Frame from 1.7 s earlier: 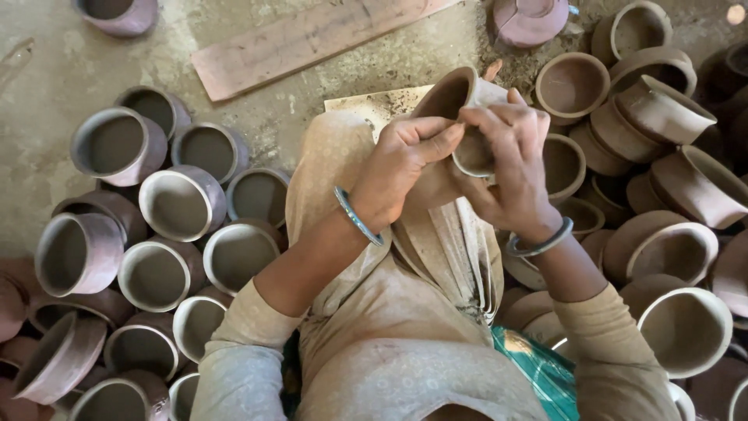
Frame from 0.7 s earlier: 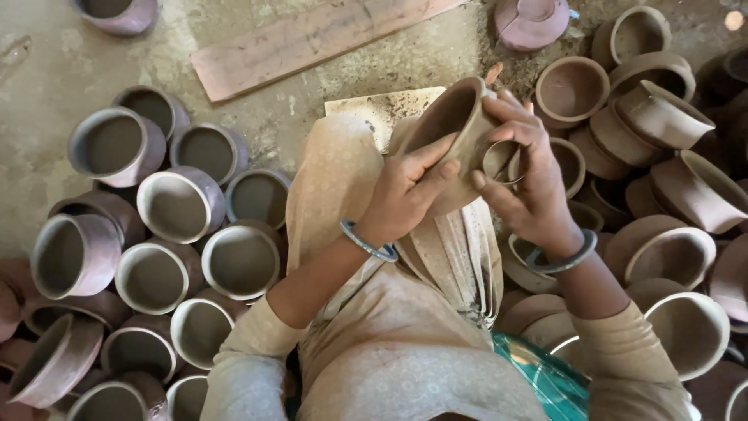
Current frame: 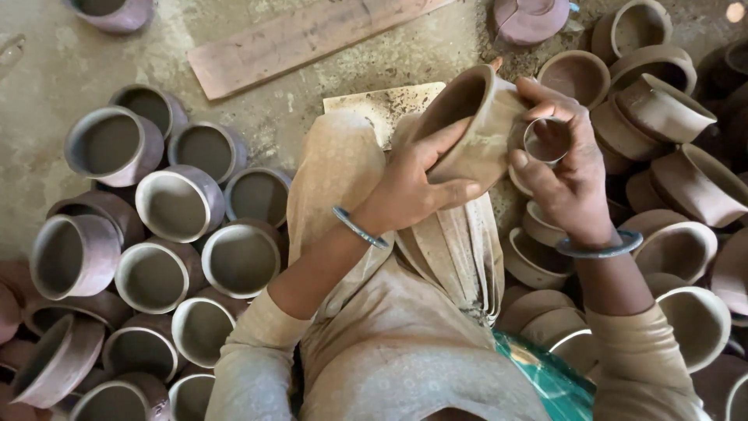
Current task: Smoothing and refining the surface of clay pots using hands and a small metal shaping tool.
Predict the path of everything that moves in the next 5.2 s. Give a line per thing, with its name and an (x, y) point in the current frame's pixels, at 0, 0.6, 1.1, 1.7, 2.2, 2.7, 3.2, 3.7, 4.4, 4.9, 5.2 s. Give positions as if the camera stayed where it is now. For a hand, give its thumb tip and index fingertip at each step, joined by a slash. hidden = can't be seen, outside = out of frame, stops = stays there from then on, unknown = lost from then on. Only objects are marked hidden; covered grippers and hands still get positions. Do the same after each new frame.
shallow brown clay pot: (467, 133) (457, 132) (475, 131) (465, 134) (475, 116) (429, 145) (437, 149) (444, 153) (443, 148) stops
small metal ring scraper: (546, 138) (511, 154) (535, 161) (505, 125) (468, 184) (497, 162) (505, 179) (473, 186) (470, 158) (508, 174) (479, 177)
left hand: (478, 188)/(477, 119) (479, 193)/(480, 114) (484, 181)/(490, 122) (476, 205)/(492, 170) (475, 162)/(480, 107) (404, 116)/(423, 119) (386, 106)/(410, 104) (402, 105)/(421, 113) (408, 112)/(415, 116) (406, 85)/(427, 101) (413, 89)/(431, 104)
right hand: (515, 157)/(533, 118) (474, 158)/(505, 129) (510, 167)/(553, 124) (490, 138)/(520, 87) (456, 191)/(488, 138) (491, 175)/(504, 130) (465, 188)/(506, 149) (444, 182)/(471, 160) (433, 153)/(470, 126) (468, 163)/(506, 146) (448, 169)/(477, 150)

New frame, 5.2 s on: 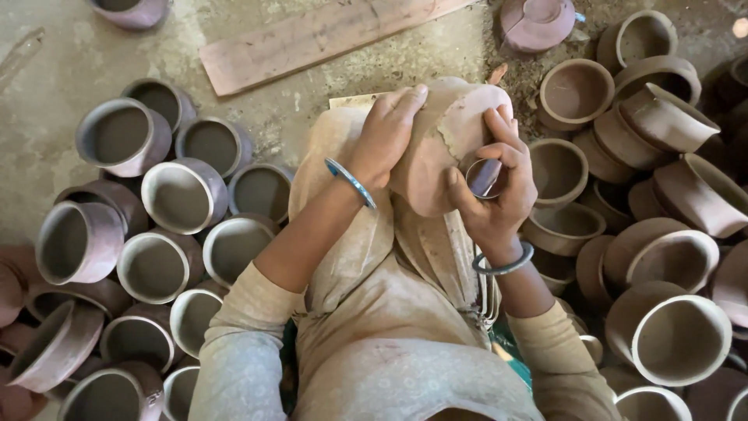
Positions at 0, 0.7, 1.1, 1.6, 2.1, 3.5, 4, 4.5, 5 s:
shallow brown clay pot: (450, 145) (446, 150) (444, 152) (449, 148) (444, 150) (443, 155) (446, 165) (451, 157) (445, 163)
small metal ring scraper: (485, 177) (462, 172) (488, 171) (482, 183) (488, 158) (532, 129) (494, 157) (520, 111) (527, 184)
left hand: (422, 88)/(439, 105) (428, 90)/(431, 111) (427, 92)/(433, 113) (432, 86)/(435, 110) (438, 94)/(437, 113) (424, 95)/(430, 116) (451, 104)/(451, 119) (447, 111)/(447, 126) (407, 110)/(425, 122)
right hand: (454, 168)/(484, 149) (430, 154)/(461, 141) (448, 158)/(475, 139) (452, 162)/(475, 154) (450, 150)/(480, 134) (486, 122)/(508, 107) (448, 162)/(475, 139) (468, 132)/(489, 107) (486, 179)/(515, 163)

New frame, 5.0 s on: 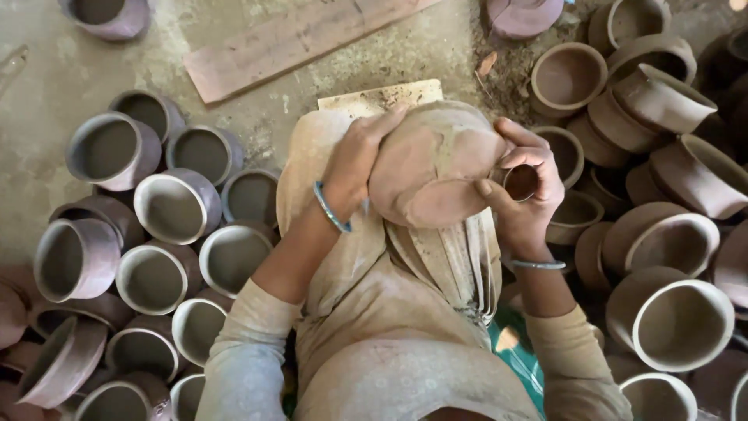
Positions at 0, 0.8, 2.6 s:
small metal ring scraper: (520, 181) (522, 154) hidden
left hand: (396, 112)/(416, 122) (428, 86)/(445, 104) (383, 142)/(379, 123)
right hand: (479, 178)/(507, 161) (460, 161)/(494, 135) unknown

